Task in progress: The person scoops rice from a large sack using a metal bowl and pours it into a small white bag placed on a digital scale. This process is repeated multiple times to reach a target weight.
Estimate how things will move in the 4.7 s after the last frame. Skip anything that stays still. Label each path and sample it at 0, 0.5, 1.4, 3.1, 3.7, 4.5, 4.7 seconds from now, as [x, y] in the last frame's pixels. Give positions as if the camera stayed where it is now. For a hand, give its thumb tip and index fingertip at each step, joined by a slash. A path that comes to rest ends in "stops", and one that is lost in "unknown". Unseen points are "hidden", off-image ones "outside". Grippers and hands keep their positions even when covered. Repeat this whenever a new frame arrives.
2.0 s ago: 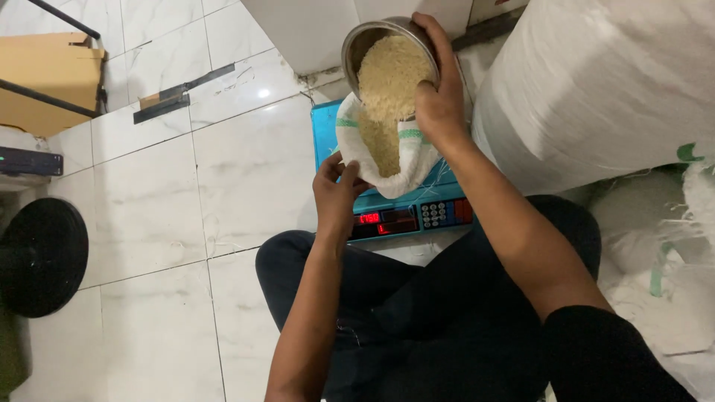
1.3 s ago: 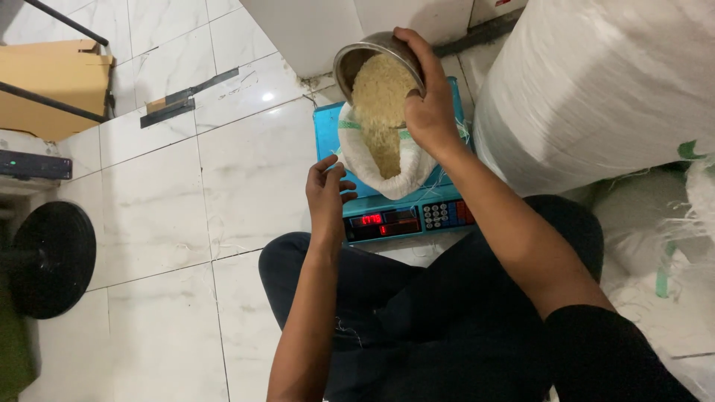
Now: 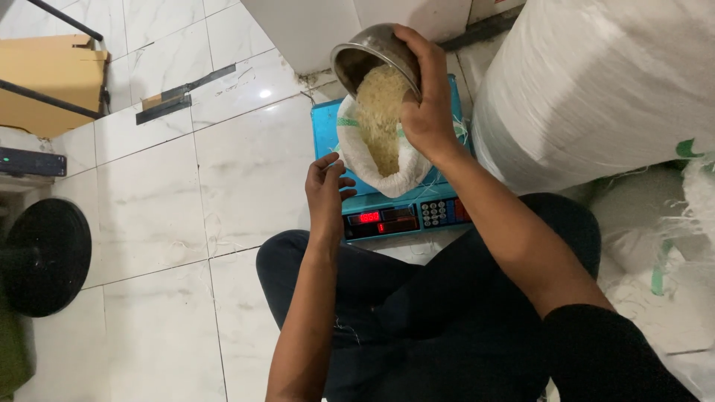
metal bowl: [377, 63] [376, 66] [446, 43] outside outside outside outside
left hand: [338, 163]/[337, 157] [338, 163]/[338, 157] [339, 130]/[334, 131] [675, 104]/outside [650, 127]/[680, 105] [643, 135]/[684, 104] [632, 143]/[682, 94]
right hand: [414, 93]/[398, 36] [405, 92]/[394, 40] [429, 60]/[481, 18] outside outside outside outside

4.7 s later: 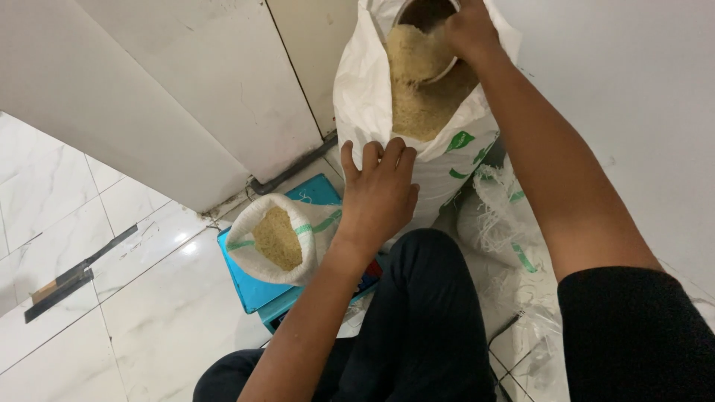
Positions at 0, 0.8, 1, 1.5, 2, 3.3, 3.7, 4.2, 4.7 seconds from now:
metal bowl: [426, 38] outside [334, 28] [223, 211] [266, 198] [263, 199] [264, 199] [262, 202] [259, 206]
left hand: [408, 188]/[409, 157] [340, 186]/[336, 161] [249, 170]/[258, 134] [189, 240]/[193, 242] [236, 221]/[231, 198] [252, 281]/[263, 280] [252, 280]/[264, 279] [252, 288]/[263, 278] [247, 287]/[252, 302]
right hand: [461, 18]/outside [446, 5]/outside [345, 29]/[328, 7] [271, 197]/[213, 199] [296, 204]/[257, 184] [279, 234]/[267, 169] [280, 236]/[272, 168] [278, 239]/[269, 171] [278, 241]/[266, 175]

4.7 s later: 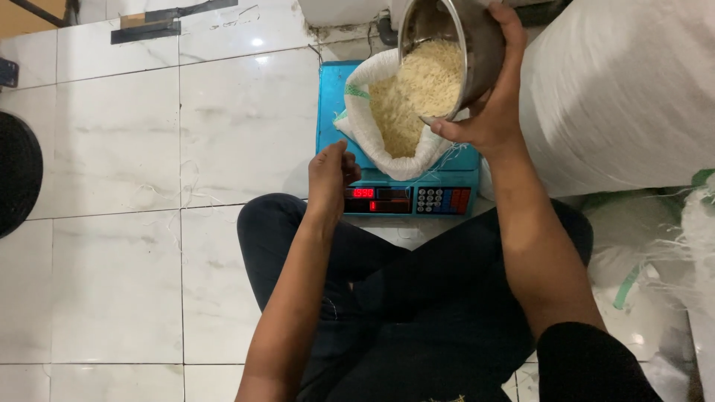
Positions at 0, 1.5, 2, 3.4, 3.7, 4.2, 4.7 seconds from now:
metal bowl: [449, 56] hidden [475, 20] [430, 82] [460, 64] [459, 67] [441, 79]
small white bag with green stripe: [393, 117] [393, 117] [393, 117] [377, 124] [382, 119] stops
left hand: [344, 143]/[342, 163] [346, 146]/[352, 153] [373, 131]/[376, 136] [363, 131]/[371, 133] [331, 135]/[343, 134] [339, 139]/[351, 140] [337, 137]/[352, 138]
right hand: [435, 120]/[499, 11] outside [472, 93]/outside [415, 132]/[482, 66] [443, 110]/[524, 63] [429, 124]/[515, 61] [412, 130]/[473, 60]

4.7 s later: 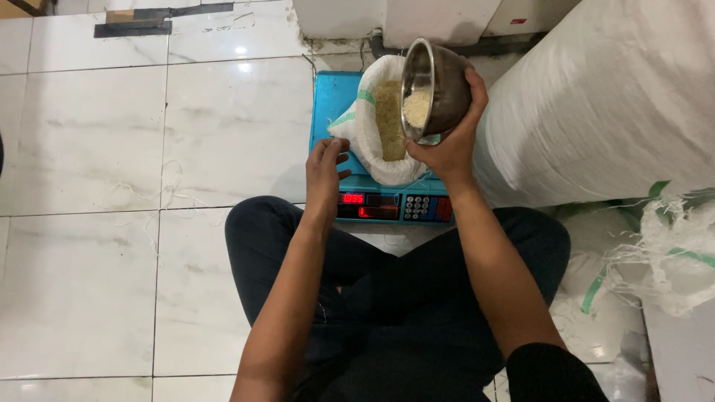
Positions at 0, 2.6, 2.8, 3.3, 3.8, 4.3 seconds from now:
metal bowl: [435, 92] hidden outside stops
small white bag with green stripe: [385, 122] [385, 122] [397, 121] [399, 132] [409, 146] [440, 127]
left hand: [336, 140]/[349, 142] [332, 126]/[344, 124] [372, 111]/[371, 107] [359, 77]/[343, 62] [330, 63]/[329, 18] [402, 171]/[372, 68]
right hand: [408, 136]/[468, 75] outside [454, 94]/[477, 78] [464, 89]/[487, 67] outside outside

